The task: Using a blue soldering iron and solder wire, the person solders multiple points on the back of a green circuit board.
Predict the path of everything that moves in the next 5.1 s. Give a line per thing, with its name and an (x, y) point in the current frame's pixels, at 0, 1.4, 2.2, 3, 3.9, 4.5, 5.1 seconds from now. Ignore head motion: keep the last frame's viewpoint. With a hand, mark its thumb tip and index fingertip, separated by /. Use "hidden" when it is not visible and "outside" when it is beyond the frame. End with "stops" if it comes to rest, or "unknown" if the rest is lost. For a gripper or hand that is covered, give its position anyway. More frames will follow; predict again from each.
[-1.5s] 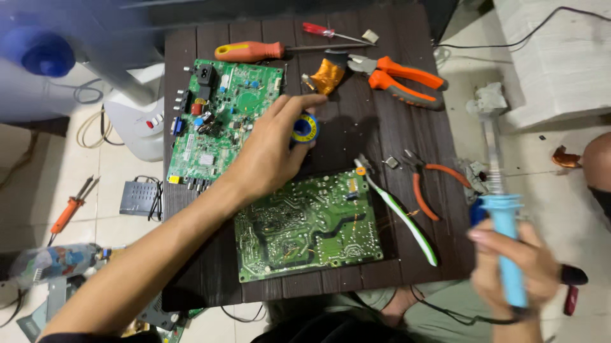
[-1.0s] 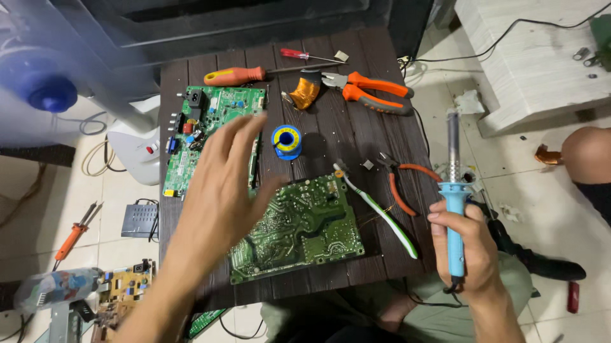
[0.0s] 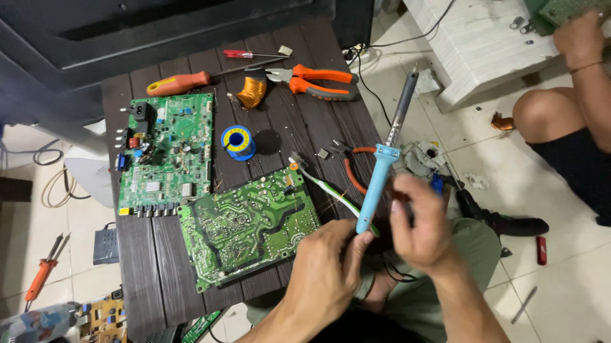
blue soldering iron: (385, 158) (379, 161) (383, 159) (384, 160) (379, 164) (405, 169) (384, 163)
blue desoldering pump with yellow tip: (436, 184) (464, 159) (449, 160) (487, 176) stops
left hand: (369, 235)/(360, 246) (365, 228)/(369, 222) (372, 228)/(376, 223) (378, 228)/(381, 224) (376, 231)/(380, 225) (388, 242)/(394, 240) (377, 242)/(381, 234)
right hand: (401, 204)/(399, 180) (446, 193)/(443, 185) (437, 192)/(435, 184) (424, 237)/(425, 227) (452, 322)/(466, 305) (451, 213)/(461, 207) (399, 204)/(389, 196)

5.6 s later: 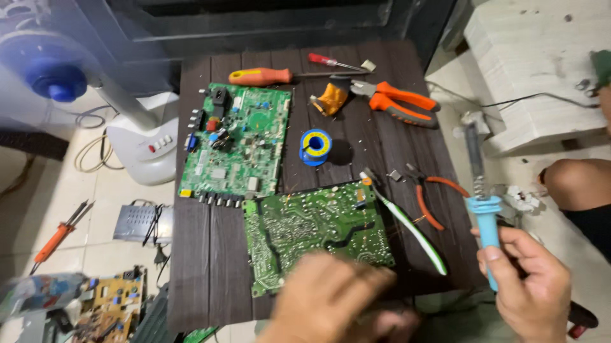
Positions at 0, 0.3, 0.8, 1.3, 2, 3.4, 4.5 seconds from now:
blue soldering iron: (484, 209) (452, 198) (428, 144) (418, 146) (413, 157) (405, 152) (405, 152)
small orange-handled wire cutters: (429, 190) (429, 190) (429, 190) (429, 190) (429, 190) (421, 205) (570, 287)
dark green circuit board, solder side up: (317, 234) (316, 234) (313, 246) stops
left hand: (403, 317)/(385, 268) (352, 303)/(328, 202) (345, 313)/(326, 207) (352, 317)/(327, 210) (350, 313)/(335, 219) (299, 218)/(303, 200) (301, 176)/(301, 169)
right hand: (489, 242)/(476, 230) (461, 229)/(460, 226) (447, 162)/(444, 146) (435, 168)/(434, 145) (433, 175)/(427, 154) (436, 208)/(435, 195) (578, 251)/(563, 250)

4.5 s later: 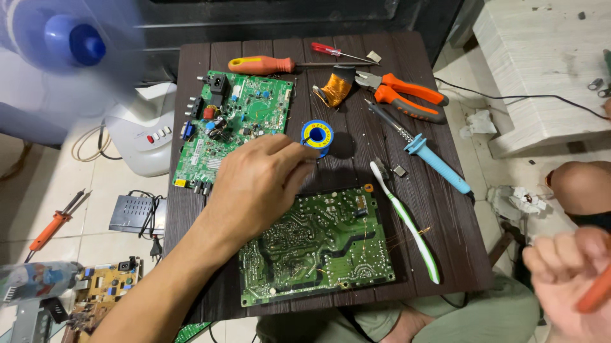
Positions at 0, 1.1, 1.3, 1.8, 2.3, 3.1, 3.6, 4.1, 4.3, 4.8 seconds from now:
blue solder wire spool: (317, 138) (317, 138) (317, 138) (317, 138) (319, 148) (320, 149) (326, 155) (328, 159) (329, 159) (332, 162)
small orange-handled wire cutters: (595, 291) (563, 257) (512, 254) (524, 264) (521, 226) (363, 155) (356, 166) (361, 172) (361, 171) (365, 174)
left hand: (309, 166)/(309, 158) (327, 186)/(290, 187) (310, 180)/(292, 182) (299, 145)/(301, 136) (308, 158)/(315, 128) (322, 164)/(325, 126) (325, 170)/(334, 134) (328, 171)/(336, 139) (327, 171)/(336, 139) (329, 174)/(341, 145)
right hand: (603, 253)/(586, 251) (542, 265)/(519, 273) (540, 266)/(508, 278) (522, 271)/(490, 283) (504, 225)/(497, 231) (362, 171)/(377, 160) (358, 176)/(379, 172) (360, 179)/(383, 179) (362, 179)/(387, 181) (362, 185)/(385, 183)

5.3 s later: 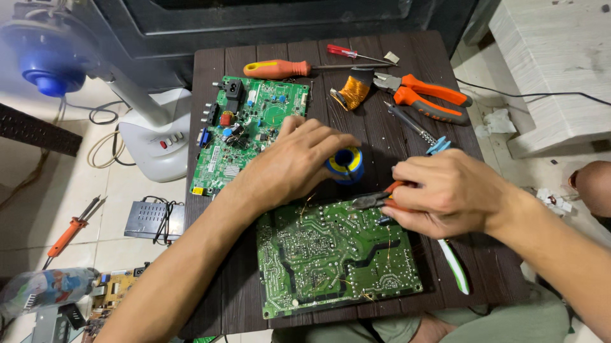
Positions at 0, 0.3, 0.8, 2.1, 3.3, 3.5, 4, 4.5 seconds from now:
small orange-handled wire cutters: (384, 198) (464, 177) (461, 217) (458, 229) stops
left hand: (344, 174)/(355, 146) (336, 173)/(349, 146) (332, 170)/(346, 143) (320, 157)/(334, 130) (312, 159)/(309, 158) (322, 167)/(318, 169) (365, 178)/(356, 170) (359, 179)/(366, 167)
right hand: (385, 204)/(413, 202) (449, 184)/(468, 189) (463, 223)/(468, 221) unknown

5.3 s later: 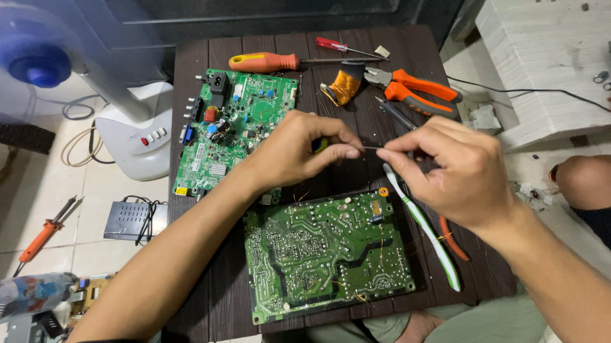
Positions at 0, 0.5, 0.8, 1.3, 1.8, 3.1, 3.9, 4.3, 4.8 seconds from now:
blue soldering iron: (399, 116) (399, 116) (399, 116) (399, 116) (399, 116) (495, 152) (443, 163) (432, 160) (428, 159)
blue solder wire spool: (322, 146) (317, 147) (316, 149) (313, 153) (311, 157) hidden hidden hidden hidden
left hand: (360, 157)/(358, 155) (356, 155)/(352, 156) (356, 158)/(354, 163) (354, 163)/(350, 166) (348, 170)/(344, 170) (345, 176)/(338, 175) (353, 183)/(348, 182) stops
right hand: (380, 150)/(393, 152) (372, 175)/(365, 172) (369, 185)/(363, 178) (385, 193)/(389, 184) (451, 176)/(459, 155) (583, 154)/(550, 154) (543, 134)/(525, 151) (527, 134)/(514, 151) (520, 130)/(508, 148)

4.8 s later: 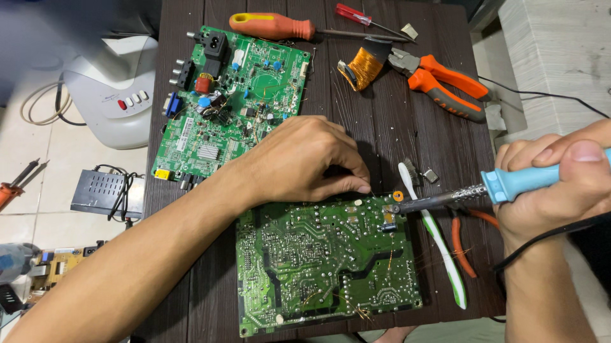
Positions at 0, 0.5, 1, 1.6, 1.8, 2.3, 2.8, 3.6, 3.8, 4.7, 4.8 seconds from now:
blue soldering iron: (498, 186) (492, 185) (492, 185) (487, 184) (487, 184) (485, 182) (484, 180) stops
right hand: (578, 148)/(553, 165) (576, 147)/(553, 165) (574, 147)/(550, 164) (572, 146)/(549, 162) (571, 146)/(546, 161) (566, 144)/(544, 161) (565, 144)/(542, 160) (566, 143)/(543, 159) (565, 143)/(544, 160) (573, 145)/(549, 160) (574, 143)/(548, 157)

